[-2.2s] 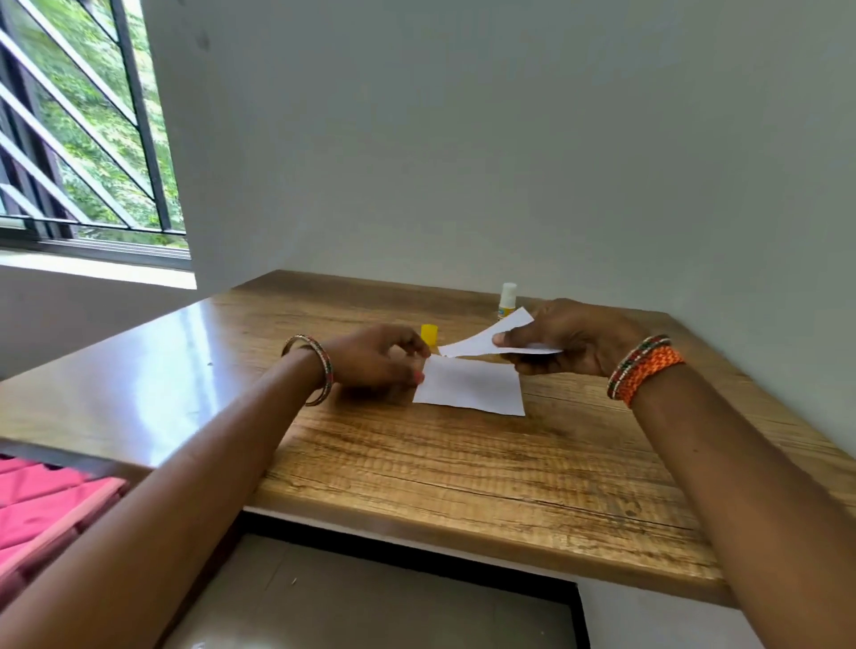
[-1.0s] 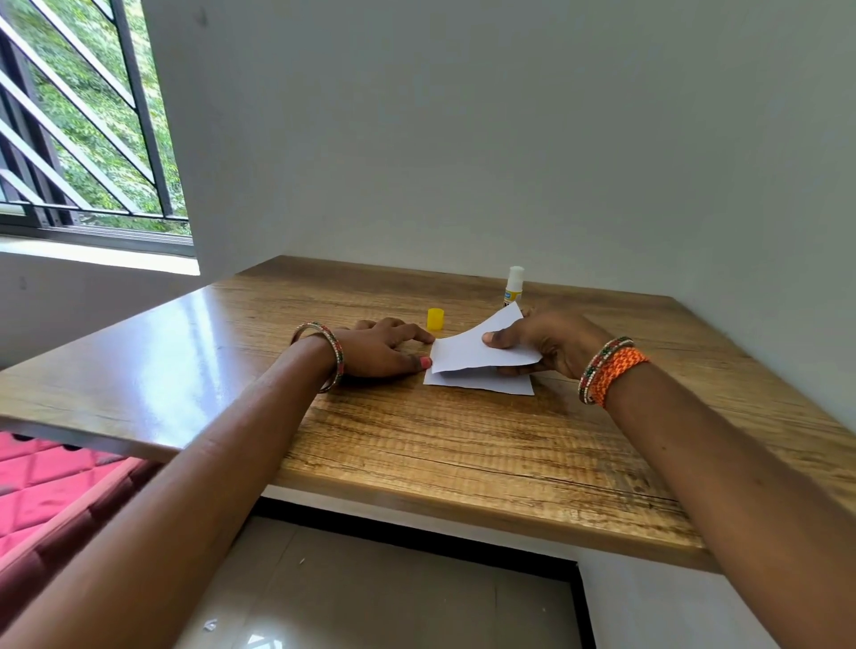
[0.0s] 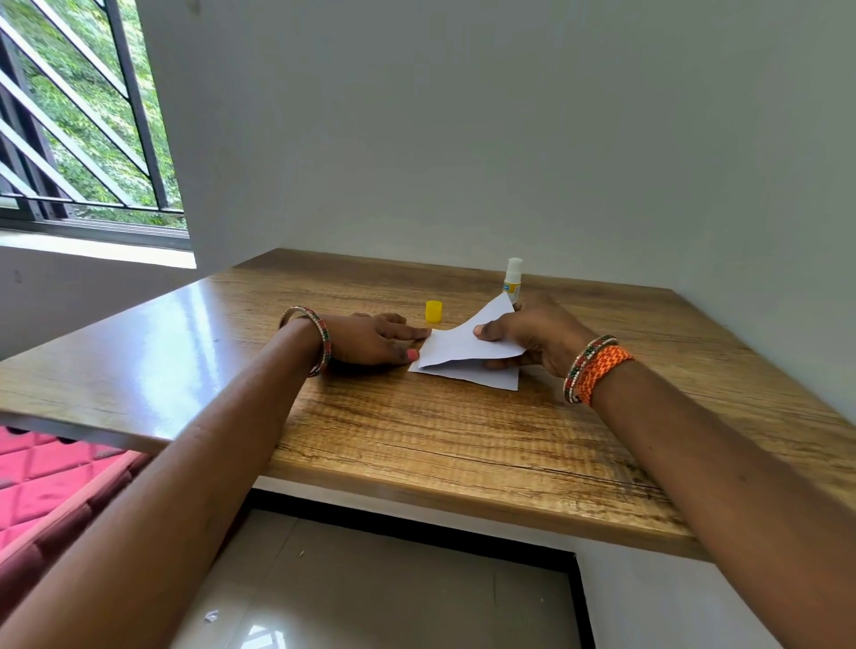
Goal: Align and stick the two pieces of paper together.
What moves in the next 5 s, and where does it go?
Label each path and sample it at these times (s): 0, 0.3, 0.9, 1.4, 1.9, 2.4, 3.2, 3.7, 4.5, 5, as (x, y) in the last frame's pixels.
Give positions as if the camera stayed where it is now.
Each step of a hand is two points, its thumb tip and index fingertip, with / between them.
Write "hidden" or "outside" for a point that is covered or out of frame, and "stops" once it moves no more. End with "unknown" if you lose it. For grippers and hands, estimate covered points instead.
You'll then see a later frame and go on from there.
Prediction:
left hand: (418, 351)/(427, 327) (422, 355)/(430, 329) (416, 354)/(430, 330) (416, 353)/(428, 328) (416, 354)/(427, 330) (415, 350)/(427, 328) (430, 346)/(435, 328) (428, 348)/(433, 325) (431, 353)/(437, 322) (438, 358)/(438, 327)

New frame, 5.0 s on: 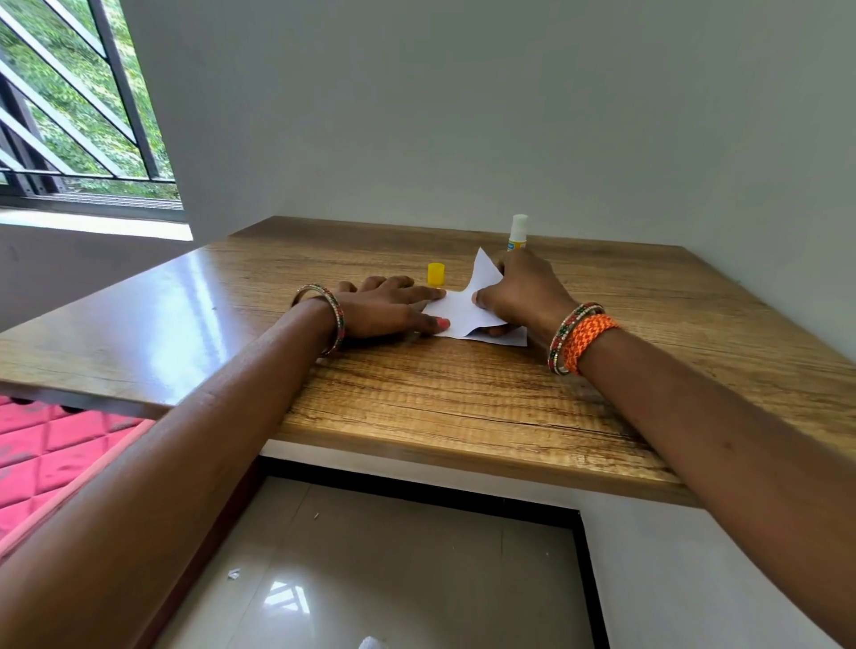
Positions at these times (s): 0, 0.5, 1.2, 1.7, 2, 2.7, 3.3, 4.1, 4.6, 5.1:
left hand: (442, 321)/(441, 289) (436, 313)/(443, 291) (425, 327)/(433, 289) (420, 327)/(433, 291) (419, 327)/(432, 291) (442, 308)/(444, 285) (442, 322)/(445, 294) (442, 322)/(445, 296) (432, 322)/(441, 294) (434, 319)/(443, 295)
right hand: (477, 291)/(492, 272) (479, 293)/(491, 275) (481, 295)/(489, 282) (477, 298)/(487, 281) (477, 298)/(488, 278) (473, 300)/(487, 278) (475, 295)/(483, 280) (447, 292)/(462, 286) (421, 319)/(458, 302) (459, 337)/(477, 297)

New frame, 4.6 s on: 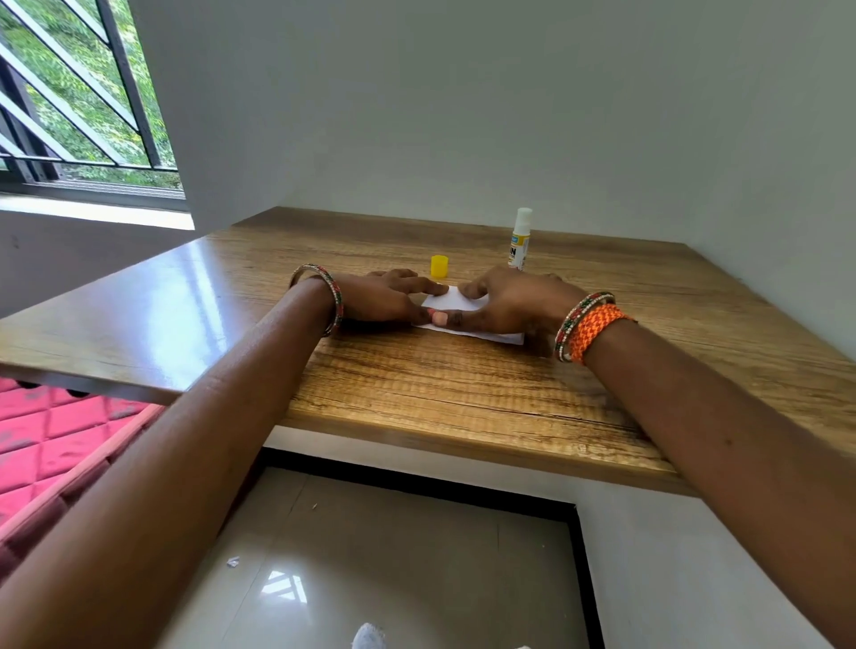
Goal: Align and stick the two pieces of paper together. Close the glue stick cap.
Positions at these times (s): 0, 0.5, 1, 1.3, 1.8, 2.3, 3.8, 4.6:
white piece of paper: (461, 305) (469, 310) (476, 313) (481, 314) (518, 295) (487, 310) (532, 303) (670, 287)
left hand: (435, 314)/(444, 286) (437, 311)/(446, 288) (437, 313)/(446, 288) (443, 305)/(444, 293) (457, 308)/(458, 294) (454, 304)/(460, 284) (458, 288)/(478, 246) (463, 223)/(470, 220)
right hand: (425, 310)/(461, 295) (462, 329)/(480, 290) (494, 331)/(510, 292) (512, 322)/(519, 294) (436, 314)/(449, 291) (497, 313)/(514, 288) (479, 322)/(510, 295) (497, 256)/(519, 244)

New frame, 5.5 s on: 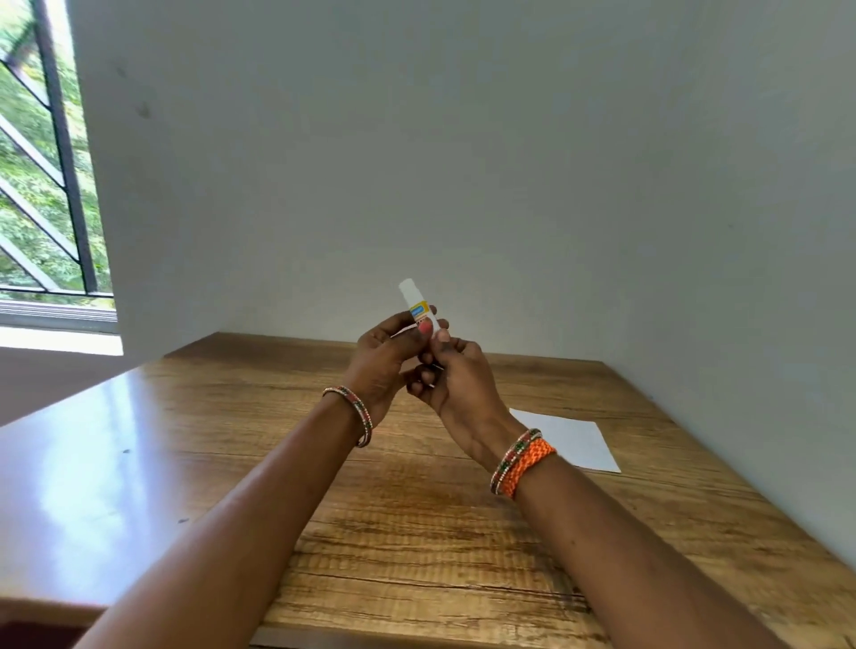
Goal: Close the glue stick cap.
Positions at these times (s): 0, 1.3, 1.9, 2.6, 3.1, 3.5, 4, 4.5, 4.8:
glue stick: (424, 316) (413, 323) (418, 323) (387, 338) (411, 310) stops
left hand: (434, 324)/(441, 314) (415, 318)/(423, 316) (424, 318)/(442, 330) (383, 289)/(408, 323) (412, 309)/(430, 310) (420, 312)/(427, 313) (415, 310)/(422, 315) (417, 301)/(424, 324) (418, 302)/(426, 319)
right hand: (434, 326)/(421, 335) (412, 350)/(433, 349) (414, 342)/(436, 342) (391, 353)/(396, 327) (411, 330)/(433, 334) (429, 323)/(434, 335) (417, 339)/(433, 338) (414, 327)/(427, 321) (422, 341)/(426, 319)

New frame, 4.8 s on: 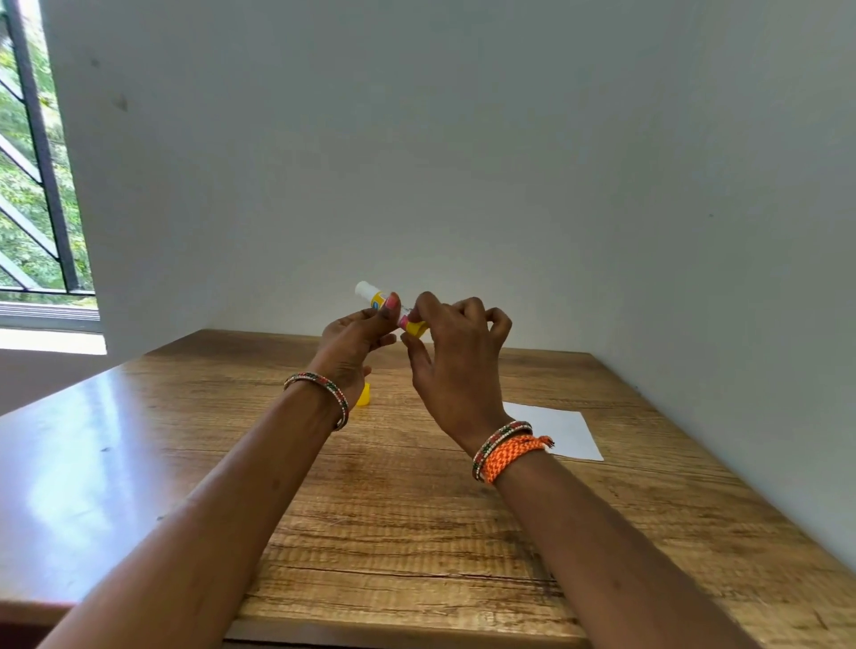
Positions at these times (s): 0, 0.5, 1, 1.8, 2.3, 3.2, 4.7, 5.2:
glue stick: (389, 308) (386, 307) (388, 314) (388, 312) (392, 315) (390, 311) (358, 345) (366, 348)
yellow glue stick cap: (364, 395) (364, 395) (364, 395) (364, 395) (364, 395) (364, 395) (422, 352) (420, 342)
left hand: (400, 293)/(409, 311) (401, 294)/(409, 306) (404, 301)/(409, 310) (400, 299)/(403, 313) (405, 301)/(406, 318) (406, 305)/(415, 310) (369, 345)/(367, 328) (377, 352)/(374, 335)
right hand: (405, 333)/(408, 311) (409, 320)/(420, 324) (415, 324)/(419, 330) (404, 332)/(418, 326) (411, 323)/(418, 329) (417, 320)/(423, 327) (412, 359)/(417, 353) (413, 348)/(428, 340)

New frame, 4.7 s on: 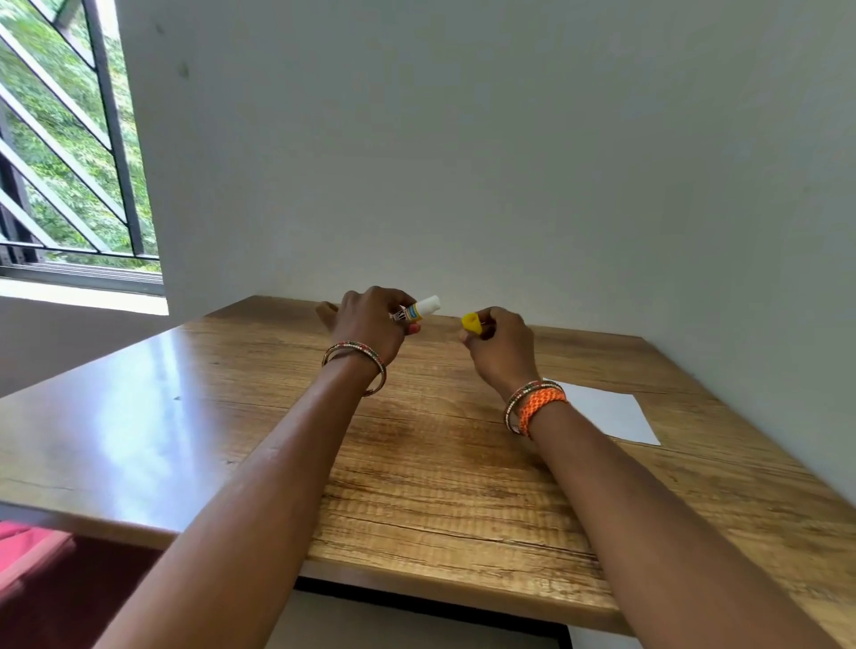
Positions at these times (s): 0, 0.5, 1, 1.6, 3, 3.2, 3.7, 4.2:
white piece of paper: (606, 413) (606, 413) (606, 413) (606, 413) (606, 413) (573, 411) (497, 361) (467, 364)
glue stick: (408, 314) (416, 318) (421, 321) (421, 313) (436, 341) stops
yellow glue stick cap: (472, 324) (471, 314) (456, 308) (450, 304) (451, 324) (456, 322) (438, 316) (440, 319)
left hand: (419, 315)/(417, 298) (427, 322)/(424, 305) (428, 329)/(427, 311) (434, 313)/(435, 301) (455, 345)/(446, 346) (457, 339)/(450, 338) (447, 344)/(439, 335) (439, 354)/(417, 325)
right hand: (461, 331)/(466, 325) (463, 319)/(478, 312) (461, 310)/(461, 295) (462, 301)/(459, 294) (538, 334)/(572, 313) (558, 382)/(567, 382) (477, 372)/(474, 358) (468, 323)/(479, 307)

